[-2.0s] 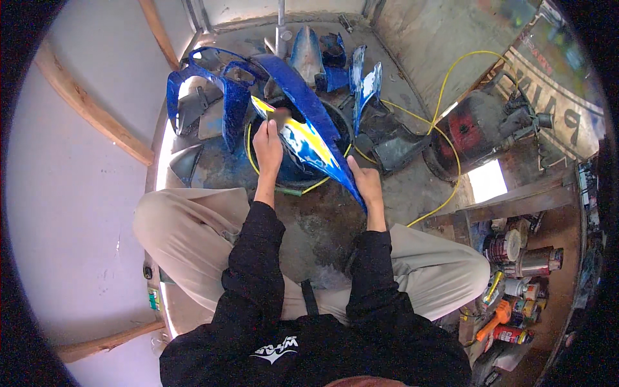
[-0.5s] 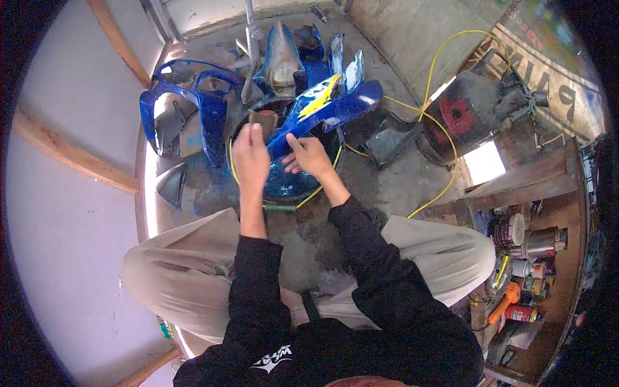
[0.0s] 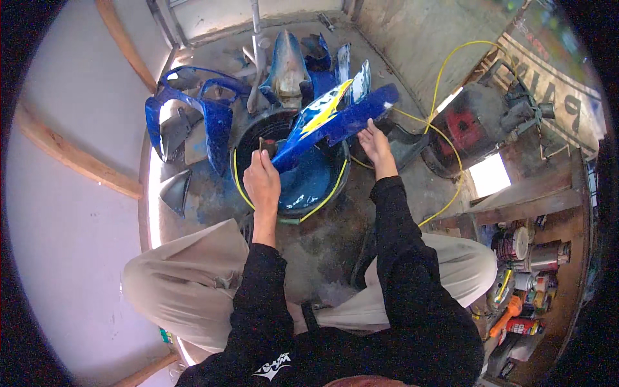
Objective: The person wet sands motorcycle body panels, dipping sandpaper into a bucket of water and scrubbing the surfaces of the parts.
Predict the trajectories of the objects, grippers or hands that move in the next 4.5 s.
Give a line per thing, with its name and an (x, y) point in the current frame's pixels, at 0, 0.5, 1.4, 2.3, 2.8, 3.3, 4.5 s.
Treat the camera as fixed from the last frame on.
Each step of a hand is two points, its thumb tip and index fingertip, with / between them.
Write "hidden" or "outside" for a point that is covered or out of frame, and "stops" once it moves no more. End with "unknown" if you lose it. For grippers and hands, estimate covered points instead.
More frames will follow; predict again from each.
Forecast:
long blue motorcycle side panel with yellow and white decal: (334, 118) (353, 114) (365, 130) (352, 152) (362, 163) (352, 154) (359, 139)
folded gray-brown sandpaper: (267, 147) (254, 150) (244, 128) (281, 147) (301, 145) (281, 136) (286, 168)
left hand: (266, 148)/(266, 156) (250, 148)/(252, 154) (236, 129)/(239, 133) (265, 141)/(273, 135) (288, 138)/(295, 132) (267, 132)/(274, 125) (281, 152)/(285, 154)
right hand: (368, 117)/(367, 125) (375, 115)/(378, 110) (369, 145)/(374, 137) (367, 164)/(370, 160) (378, 179)/(378, 176) (372, 168)/(350, 176) (386, 143)/(394, 137)

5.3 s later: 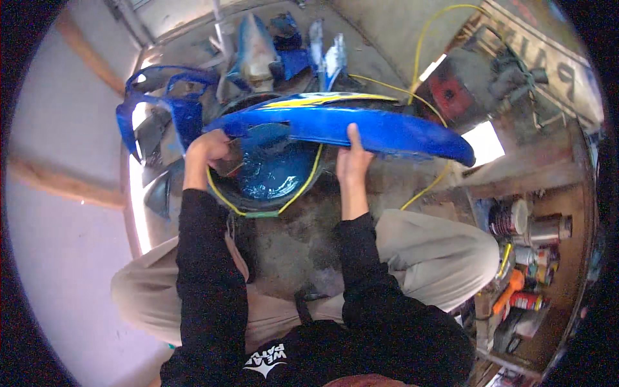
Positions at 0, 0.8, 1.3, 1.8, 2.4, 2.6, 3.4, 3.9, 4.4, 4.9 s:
long blue motorcycle side panel with yellow and white decal: (343, 124) (391, 89) (389, 74) (391, 83) (375, 85) (368, 66) (342, 47) (353, 49) (333, 38) (347, 59)
folded gray-brown sandpaper: (227, 158) (242, 150) (262, 150) (254, 153) hidden hidden (252, 134) (257, 158) (264, 82) (240, 125)
left hand: (224, 156)/(226, 149) (239, 147)/(240, 142) (257, 141)/(259, 139) (252, 141)/(249, 139) (249, 150)/(244, 146) (252, 151)/(247, 148) (251, 121)/(249, 118) (258, 151)/(259, 144) (267, 101)/(259, 93) (238, 128)/(238, 112)
right hand: (351, 123)/(368, 114) (354, 103)/(364, 97) (331, 107)/(339, 100) (322, 118)/(328, 110) (324, 110)/(339, 94) (304, 122)/(313, 111) (286, 113)/(295, 108) (294, 116)/(304, 108) (280, 110)/(285, 115) (291, 112)/(296, 114)

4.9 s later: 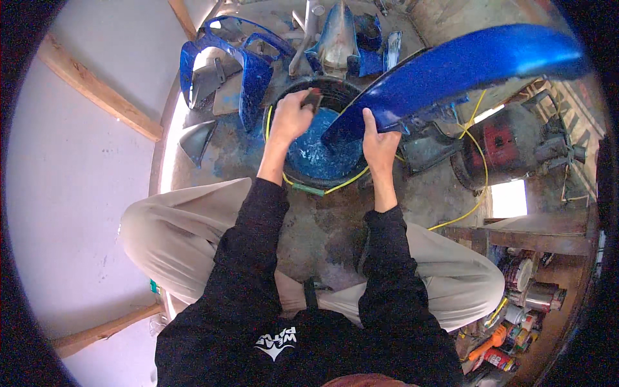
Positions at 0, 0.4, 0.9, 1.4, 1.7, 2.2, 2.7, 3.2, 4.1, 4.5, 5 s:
long blue motorcycle side panel with yellow and white decal: (430, 77) (427, 100) (408, 116) (393, 128) (388, 128) (365, 142) (364, 141) (379, 137) (378, 135) (373, 133) (386, 117)
folded gray-brown sandpaper: (311, 100) (278, 83) (288, 83) (333, 93) (275, 62) (307, 100) (303, 98) (320, 105) (315, 106) (289, 98) (298, 86)
left hand: (310, 102)/(314, 87) (279, 86)/(279, 70) (285, 94)/(288, 76) (328, 105)/(333, 87) (283, 79)/(282, 55) (304, 100)/(308, 84) (300, 95)/(303, 85) (311, 98)/(315, 88) (315, 119)/(319, 99) (288, 109)/(290, 92) (293, 87)/(296, 85)
right hand: (368, 105)/(371, 108) (413, 94)/(419, 90) (433, 120)/(436, 115) (410, 138)/(409, 131) (409, 135)/(410, 131) (364, 138)/(368, 131) (360, 136)/(344, 131) (377, 133)/(368, 132) (388, 134)/(385, 132) (383, 134)/(380, 132) (382, 110)/(373, 112)

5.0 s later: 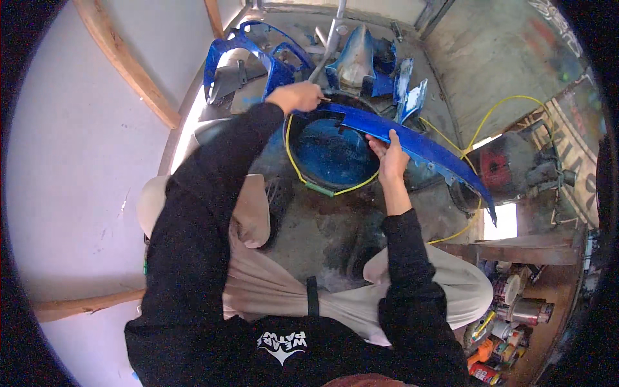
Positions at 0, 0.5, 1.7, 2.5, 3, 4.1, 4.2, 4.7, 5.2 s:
long blue motorcycle side panel with yellow and white decal: (397, 135) (385, 123) (361, 139) (364, 132) stops
folded gray-brown sandpaper: (321, 98) (314, 106) (307, 118) (304, 115) (301, 111) (279, 99) (306, 115) (300, 116) (286, 103)
left hand: (317, 99)/(319, 97) (310, 112)/(320, 105) (295, 124)/(301, 108) (293, 123)/(302, 106) (294, 117)/(300, 102) (287, 116)/(296, 101) (294, 123)/(305, 110) (292, 123)/(298, 109) (286, 115)/(290, 99)
right hand: (394, 128)/(385, 130) (399, 122)/(383, 135) (383, 148)/(365, 149) (379, 136)/(363, 140) (381, 137)/(363, 140) (380, 137)/(362, 140) (380, 136)/(362, 140) (381, 133)/(365, 136) (382, 133)/(366, 136)

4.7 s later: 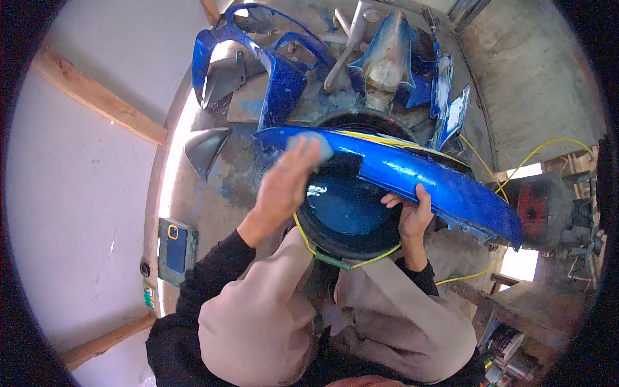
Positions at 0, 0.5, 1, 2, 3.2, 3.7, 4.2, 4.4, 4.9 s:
long blue motorcycle side panel with yellow and white decal: (401, 172) (402, 170) (405, 167) (403, 153) (401, 167) (398, 168) (400, 171) stops
folded gray-brown sandpaper: (310, 148) (290, 127) (312, 132) (305, 128) (281, 121) (280, 116) (288, 124) (280, 121) (274, 124)
left hand: (298, 158)/(307, 138) (290, 145)/(295, 122) (314, 139)/(317, 121) (311, 137)/(313, 118) (283, 129)/(288, 111) (288, 136)/(294, 112) (286, 143)/(297, 121) (286, 147)/(298, 126) (280, 149)/(292, 131)
right hand: (421, 181)/(398, 178) (422, 181)/(400, 179) (412, 216)/(386, 238) (467, 72)/(444, 83) (419, 175)/(415, 169) (417, 175)/(404, 170) (415, 178)/(405, 173) stops

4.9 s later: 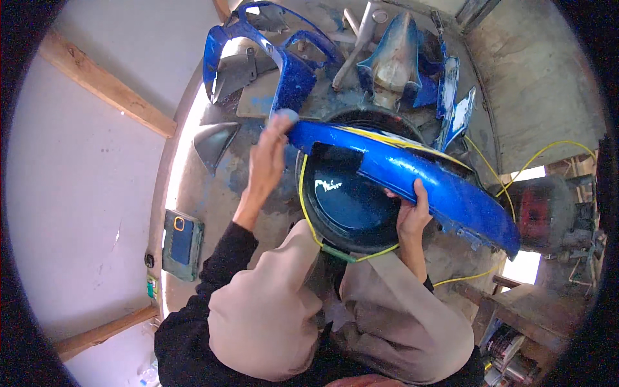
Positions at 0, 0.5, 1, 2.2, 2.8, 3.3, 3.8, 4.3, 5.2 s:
folded gray-brown sandpaper: (284, 119) (297, 126) (316, 133) (290, 112) (316, 115) (358, 130) (277, 107) (267, 99) (291, 97)
left hand: (289, 144)/(301, 127) (286, 144)/(295, 123) (303, 150)/(319, 134) (299, 128)/(310, 112) (304, 128)/(316, 111) (340, 137)/(351, 118) (270, 98)/(276, 98) (271, 102)/(267, 94) (294, 110)/(298, 103)

